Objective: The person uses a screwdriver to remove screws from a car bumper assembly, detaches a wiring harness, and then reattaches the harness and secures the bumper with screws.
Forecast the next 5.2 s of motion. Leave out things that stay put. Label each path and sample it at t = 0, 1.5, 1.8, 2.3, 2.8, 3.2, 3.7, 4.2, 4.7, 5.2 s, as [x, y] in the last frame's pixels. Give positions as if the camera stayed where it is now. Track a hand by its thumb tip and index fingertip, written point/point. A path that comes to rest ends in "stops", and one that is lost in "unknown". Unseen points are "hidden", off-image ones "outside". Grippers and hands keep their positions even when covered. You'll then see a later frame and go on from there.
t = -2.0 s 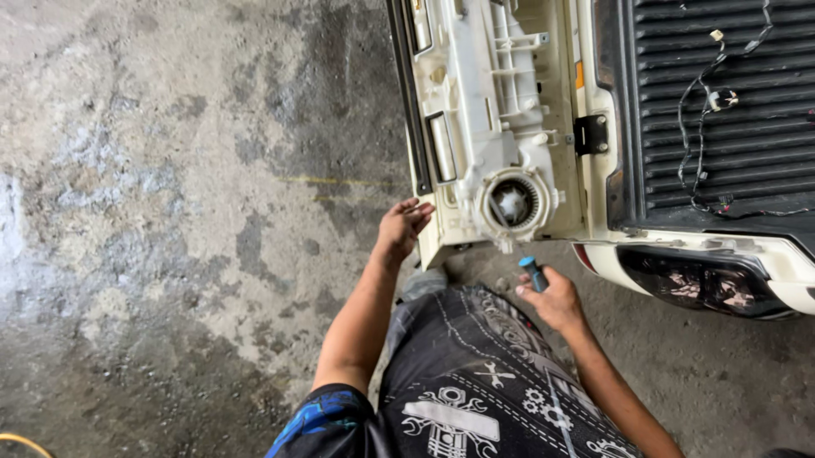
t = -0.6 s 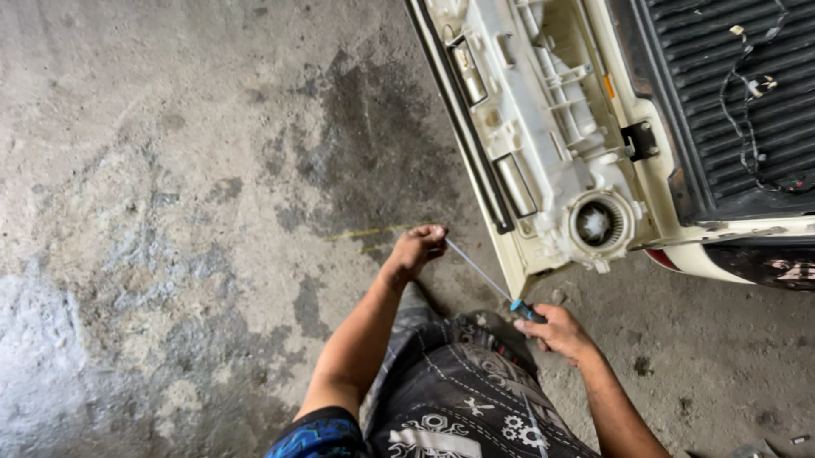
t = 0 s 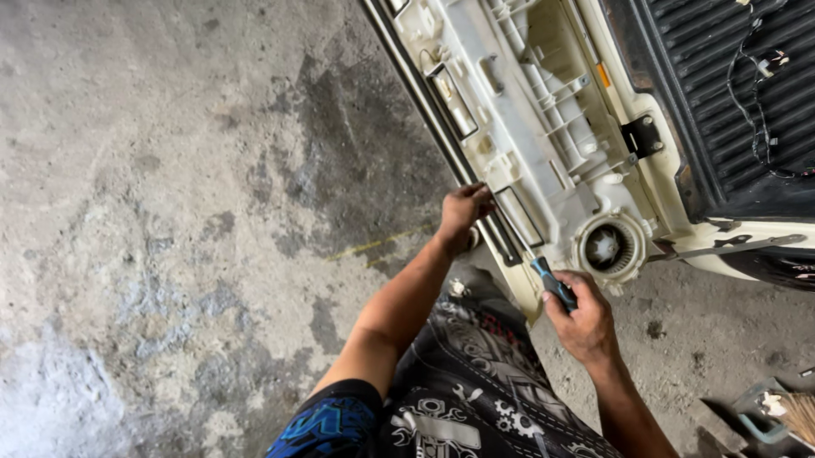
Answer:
screwdriver with blue and black handle: [537, 263] [494, 131] [489, 127] [492, 123] [488, 133] [485, 141] [427, 207] [436, 196] [461, 162] [479, 143]
left hand: [483, 189]/[486, 186] [478, 165]/[491, 149] [473, 152]/[481, 147] [473, 172]/[477, 167] [474, 104]/[478, 102] [575, 35]/[572, 41] [670, 1]/outside outside outside [505, 50]/[508, 54]
right hand: [548, 295]/[557, 278] [491, 129]/[507, 135] [489, 138]/[512, 145] [484, 123]/[512, 134] [476, 143]/[497, 129] [482, 155]/[505, 167] [423, 220]/[429, 228] [437, 202]/[439, 222] [433, 168]/[466, 164] [474, 139]/[472, 159]

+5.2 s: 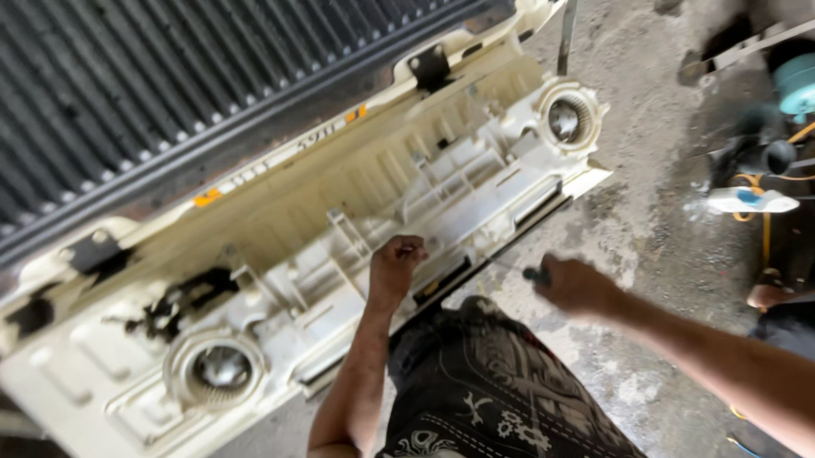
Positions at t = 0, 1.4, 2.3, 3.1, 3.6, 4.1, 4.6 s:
screwdriver with blue and black handle: [527, 272] [524, 260] [518, 256] [524, 274] [521, 256] [532, 243] [528, 258]
left hand: [420, 248]/[420, 242] [322, 417]/[321, 404] [305, 412]/[304, 401] [332, 393]/[332, 381] [349, 381]/[345, 369] [340, 388]/[339, 376] [332, 395]/[331, 383]
right hand: [535, 284]/[539, 276] [528, 270]/[528, 246] [520, 262]/[524, 245] [528, 282]/[525, 262] [524, 260]/[538, 259] [548, 242]/[545, 233] [524, 260]/[545, 245]

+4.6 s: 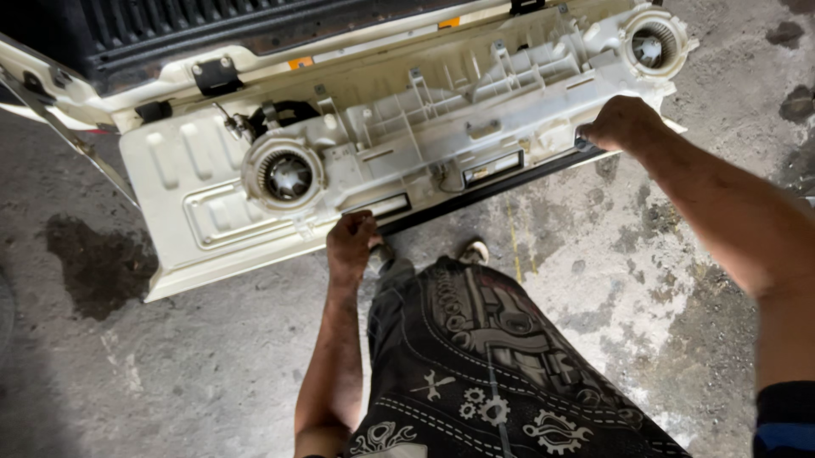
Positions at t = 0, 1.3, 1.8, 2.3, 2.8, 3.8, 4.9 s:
screwdriver with blue and black handle: [585, 140] [559, 263] [539, 257] [514, 246] [502, 240] [468, 190] [530, 247]
left hand: [370, 221]/[371, 216] [466, 207]/[474, 213] [472, 205]/[479, 213] [452, 214]/[449, 202] [452, 216]/[447, 186] [453, 216]/[452, 200] [438, 214]/[436, 207]
right hand: [581, 136]/[605, 131] [576, 291]/[574, 272] [553, 281]/[563, 264] [527, 268]/[534, 258] [512, 257]/[519, 251] [481, 207]/[484, 195] [551, 268]/[555, 255]

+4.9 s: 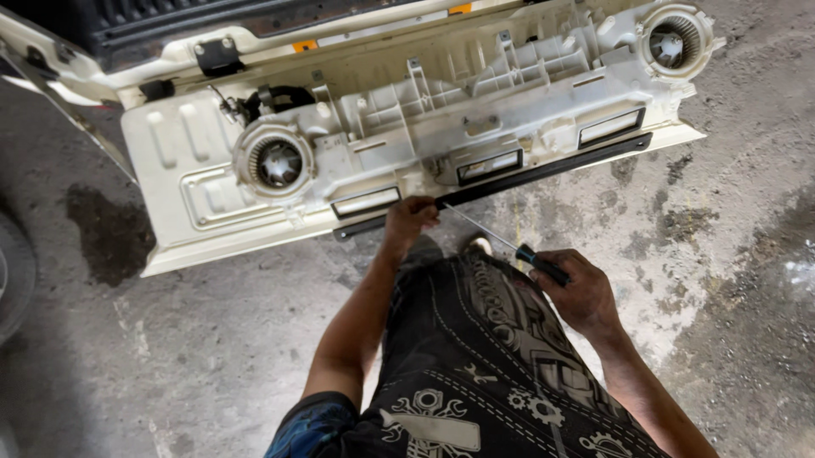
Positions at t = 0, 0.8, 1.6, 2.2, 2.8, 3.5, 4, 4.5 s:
screwdriver with blue and black handle: [516, 249] [532, 264] [520, 272] [474, 231] [459, 217] [457, 204] [453, 165] [459, 173]
left hand: [432, 207]/[431, 200] [441, 194]/[445, 190] [453, 201]/[458, 200] [454, 215]/[457, 212] [455, 216]/[454, 206] [454, 217]/[454, 205] [468, 193]/[469, 174] [463, 192]/[466, 164]
right hand: [535, 273]/[541, 260] [550, 293]/[558, 278] [538, 297]/[544, 286] [476, 260]/[490, 253] [463, 241]/[476, 234] [467, 223]/[470, 214] [461, 182]/[470, 153] [452, 190]/[486, 192]

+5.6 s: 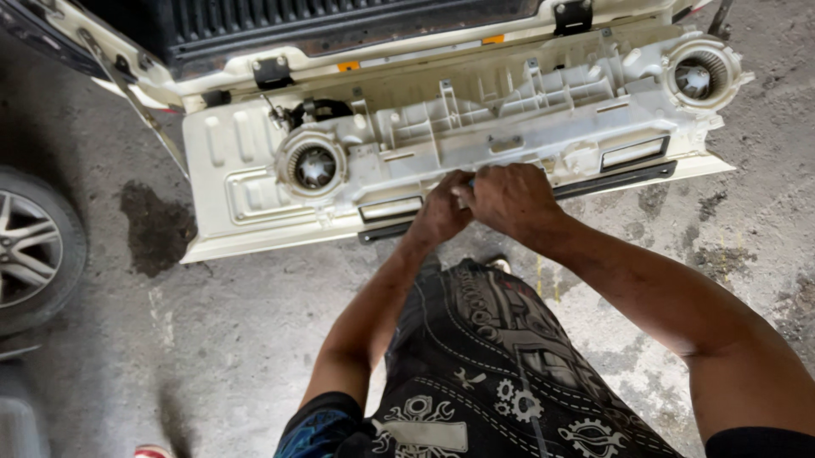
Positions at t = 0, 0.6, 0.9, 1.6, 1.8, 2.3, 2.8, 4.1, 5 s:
screwdriver with blue and black handle: [471, 183] [464, 199] [461, 198] [461, 192] [471, 187] [464, 181] [457, 176] [532, 23] outside
left hand: [477, 209]/[474, 178] [482, 212]/[481, 191] [481, 211]/[484, 191] [485, 207]/[483, 203] [484, 205]/[484, 197] [477, 208]/[475, 198] [429, 195]/[422, 151] [424, 184]/[422, 143] [418, 183]/[419, 148]
right hand: [466, 199]/[498, 194] [470, 195]/[499, 195] [481, 199]/[494, 186] [483, 196]/[496, 180] [485, 195]/[508, 186] [466, 204]/[462, 187] [479, 206]/[489, 198] [527, 71]/[534, 66] outside

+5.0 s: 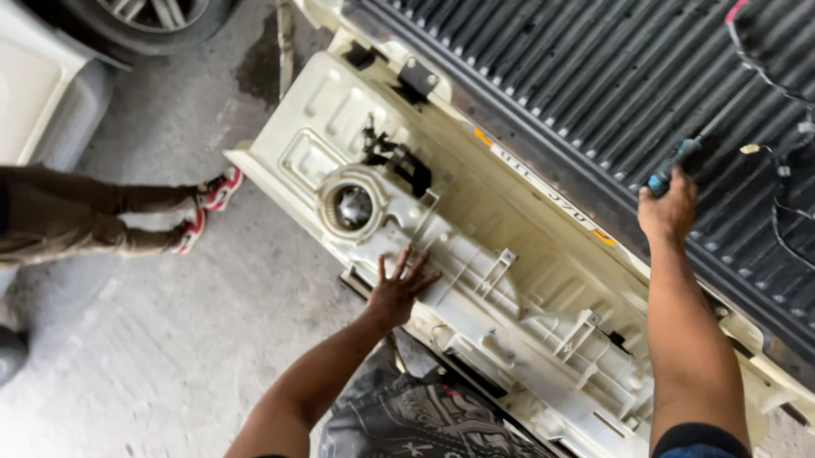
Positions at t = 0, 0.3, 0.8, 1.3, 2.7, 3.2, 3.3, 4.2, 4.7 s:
black wiring harness with connectors: [787, 140] [787, 140] [787, 140] [787, 140] [801, 204] outside [807, 134] outside outside
left hand: [410, 295]/[440, 271] [408, 299]/[440, 272] [409, 299]/[442, 272] [408, 298]/[440, 272] [400, 303]/[437, 270] [408, 308]/[442, 270] [408, 310]/[442, 268] [405, 303]/[442, 265] [443, 353]/[453, 315]
right hand: [644, 186]/[674, 167] [527, 276]/[526, 274] [496, 334]/[503, 321] [464, 369]/[478, 362] [813, 315]/outside [781, 361]/outside [780, 387]/outside outside outside

